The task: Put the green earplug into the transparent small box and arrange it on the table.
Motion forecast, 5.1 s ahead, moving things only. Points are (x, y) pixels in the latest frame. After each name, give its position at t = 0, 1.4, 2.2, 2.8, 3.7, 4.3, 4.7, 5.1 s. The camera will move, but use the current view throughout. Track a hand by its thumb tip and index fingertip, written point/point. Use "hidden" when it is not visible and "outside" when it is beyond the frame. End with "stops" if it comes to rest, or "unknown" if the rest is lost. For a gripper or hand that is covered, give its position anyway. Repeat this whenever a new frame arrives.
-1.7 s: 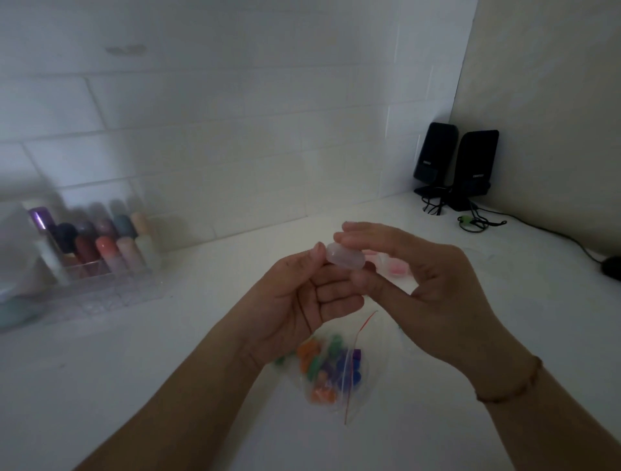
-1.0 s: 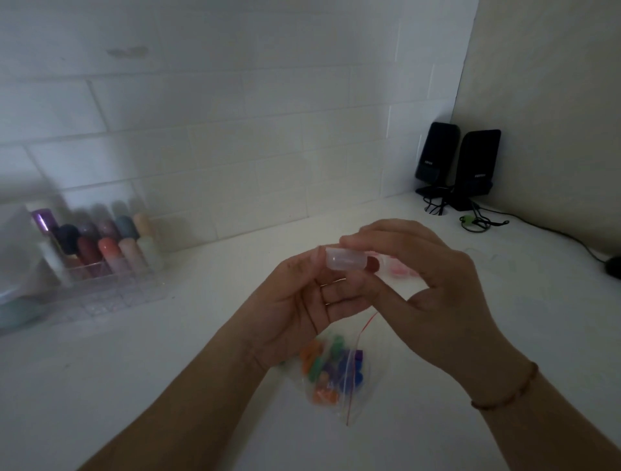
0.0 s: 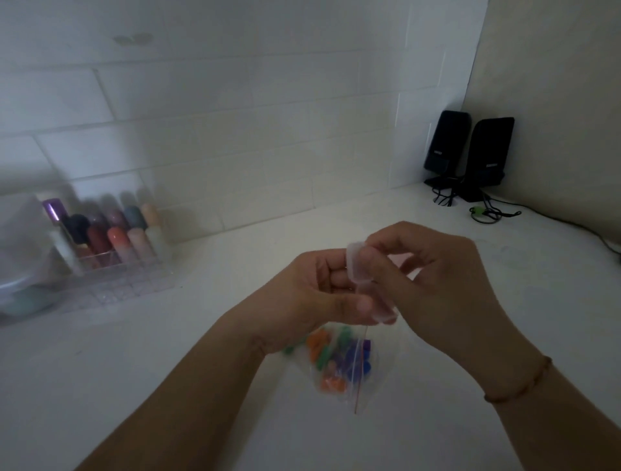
small transparent hinged box: (367, 284) (333, 263) (333, 281) (334, 283) (330, 286) (344, 280) (370, 256) (402, 278)
green foam earplug: hidden (363, 259) (330, 291) (328, 293) (329, 298) (341, 280) (363, 259) (397, 279)
green foam earplug: hidden (414, 310) (414, 310) (380, 306) (338, 301) (350, 280) (373, 257) (387, 267)
left hand: (375, 307)/(386, 275) (327, 248)/(351, 255) (334, 250)/(353, 250) (334, 252)/(352, 251) (338, 259)/(356, 253) (361, 305)/(365, 217) (378, 281)/(368, 233) (359, 281)/(356, 259)
right hand: (366, 245)/(361, 249) (370, 256)/(372, 250) (377, 250)/(377, 254) (401, 304)/(396, 295) (348, 295)/(337, 294) (350, 277)/(343, 278) (374, 263)/(374, 246) (401, 265)/(407, 259)

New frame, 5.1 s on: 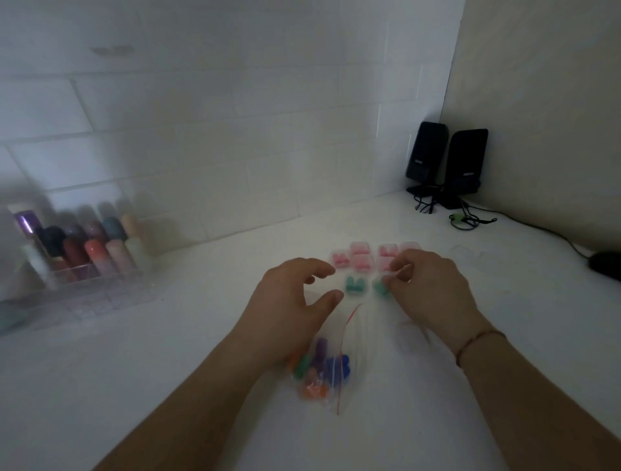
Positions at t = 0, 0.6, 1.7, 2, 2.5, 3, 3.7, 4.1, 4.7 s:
small transparent hinged box: (411, 338) (411, 338) (344, 263) (333, 260) (332, 252) (334, 256) (338, 262) (322, 253) (283, 266)
green foam earplug: (366, 276) (383, 288) stops
clear zip bag of colorful earplugs: (323, 365) (323, 365) (323, 365) (323, 365) (323, 365) (323, 365) (323, 365) (323, 365) (302, 348)
left hand: (341, 290)/(338, 267) (349, 402)/(372, 297) (357, 289)/(349, 251) (324, 234)/(361, 242) (326, 248)/(342, 238) (333, 254)/(338, 246) (334, 263)/(339, 256) (330, 268)/(333, 242) (282, 247)/(301, 249)
right hand: (383, 272)/(388, 266) (414, 357)/(396, 312) (346, 281)/(346, 250) (347, 263)/(342, 245) (355, 255)/(355, 251) (351, 262)/(353, 260) (353, 263)/(354, 276) (366, 253)/(361, 255) (331, 341)/(325, 346)

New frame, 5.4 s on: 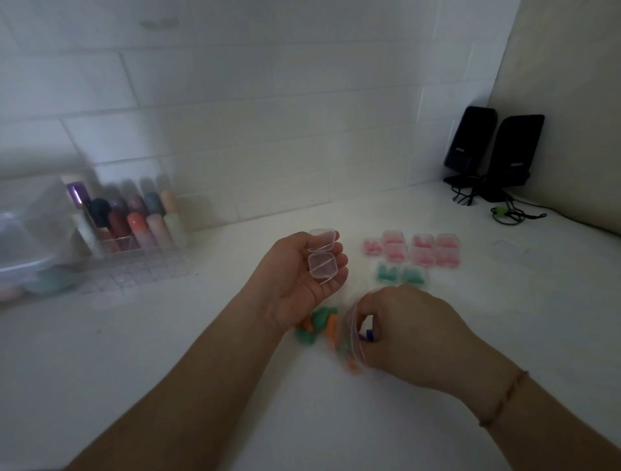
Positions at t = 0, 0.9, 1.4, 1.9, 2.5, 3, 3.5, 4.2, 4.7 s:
small transparent hinged box: (322, 257) (354, 264) (330, 251) (312, 252) (311, 256) (299, 251) (302, 253) (332, 249) (344, 256)
green foam earplug: hidden (351, 278) (326, 261) (312, 261) (318, 263) (294, 261) (296, 263) (325, 260) (337, 268)
green foam earplug: hidden hidden hidden hidden hidden hidden hidden (372, 243) (348, 268)
clear zip bag of colorful earplugs: (335, 328) (352, 334) (352, 334) (332, 323) (332, 322) (332, 320) (332, 321) (370, 345) (370, 345)
left hand: (333, 243)/(345, 237) (355, 248)/(375, 248) (327, 236)/(350, 241) (308, 236)/(327, 240) (310, 238)/(331, 241) (299, 242)/(319, 232) (304, 242)/(321, 234) (324, 234)/(352, 234) (355, 240)/(372, 237)
right hand: (338, 332)/(345, 328) (359, 276)/(339, 267) (411, 270)/(414, 274) (359, 308)/(336, 303) (348, 316)/(333, 305) (356, 302)/(338, 302) (350, 310)/(340, 309) (377, 246)/(380, 249) (357, 269)/(355, 269)

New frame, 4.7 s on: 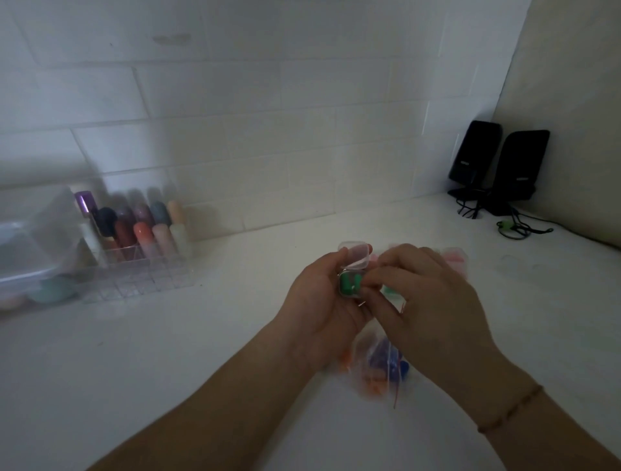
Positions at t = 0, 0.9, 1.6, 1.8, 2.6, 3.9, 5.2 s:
small transparent hinged box: (353, 272) (383, 268) (417, 268) (459, 263) (460, 296) stops
green foam earplug: (345, 284) (377, 269) (409, 270) (452, 264) (449, 295) stops
green foam earplug: (356, 283) (387, 267) (418, 268) (460, 262) (460, 297) stops
clear zip bag of colorful earplugs: (376, 363) (376, 363) (376, 363) (376, 363) (376, 363) (370, 313) (384, 360)
left hand: (364, 255)/(380, 252) (396, 275)/(376, 197) (407, 288)/(407, 240) (427, 315)/(419, 260) (406, 456)/(452, 297) (330, 240)/(351, 280) (324, 241)/(326, 240)
right hand: (365, 285)/(363, 284) (380, 266)/(382, 264) (416, 264)/(412, 256) (456, 259)/(461, 249) (485, 304)/(513, 305) (417, 275)/(420, 284) (406, 339)/(415, 275)

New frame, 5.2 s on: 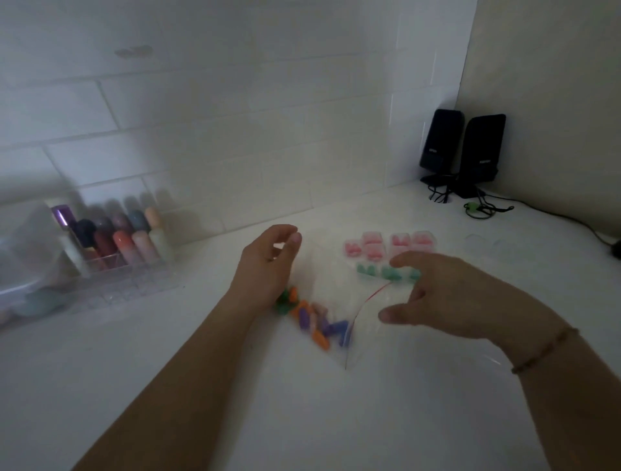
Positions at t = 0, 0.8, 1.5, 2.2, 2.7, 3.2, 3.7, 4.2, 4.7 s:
small transparent hinged box: hidden (442, 293) (355, 245) (352, 251) (349, 250) (360, 281) (264, 238) (267, 252) (281, 247)
clear zip bag of colorful earplugs: (327, 307) (327, 307) (327, 307) (327, 307) (327, 307) (327, 307) (327, 307) (313, 306) (325, 301)
left hand: (296, 234)/(299, 234) (374, 298)/(343, 302) (334, 220)/(376, 240) (350, 240)/(378, 249) (342, 247)/(370, 251) (369, 295)/(390, 292) (277, 226)/(283, 228) (288, 275)/(277, 239) (303, 277)/(296, 226)
right hand: (371, 317)/(381, 259) (429, 304)/(436, 281) (366, 249)/(359, 227) (372, 254)/(365, 240) (367, 254)/(357, 246) (356, 242)/(354, 246) (377, 313)/(373, 313) (342, 314)/(325, 296) (330, 311)/(325, 298)

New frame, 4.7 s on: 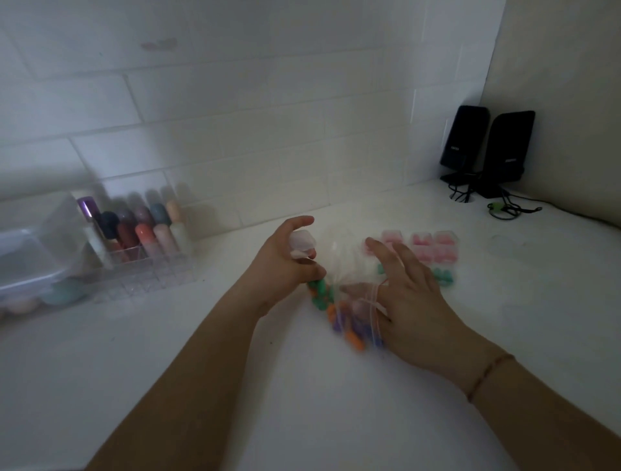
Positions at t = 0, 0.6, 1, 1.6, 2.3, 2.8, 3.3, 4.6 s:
small transparent hinged box: (302, 244) (316, 250) (319, 253) (309, 240) (351, 269) (306, 243) (304, 251) (318, 258)
green foam earplug: hidden hidden hidden (412, 247) (348, 279) (308, 248) (306, 256) (319, 262)
clear zip bag of colorful earplugs: (346, 299) (359, 304) (362, 304) (362, 313) (362, 313) (362, 313) (352, 305) (345, 309)
left hand: (325, 274)/(318, 222) (338, 282)/(333, 227) (339, 286)/(337, 231) (324, 212)/(328, 237) (352, 218)/(393, 268) (310, 209)/(323, 233) (306, 273)/(317, 243) (334, 286)/(337, 272)
right hand: (352, 310)/(345, 297) (353, 305)/(357, 293) (381, 290)/(366, 250) (421, 239)/(417, 252) (362, 278)/(353, 280) (421, 290)/(433, 297) (371, 303)/(349, 287) (349, 309)/(345, 305)

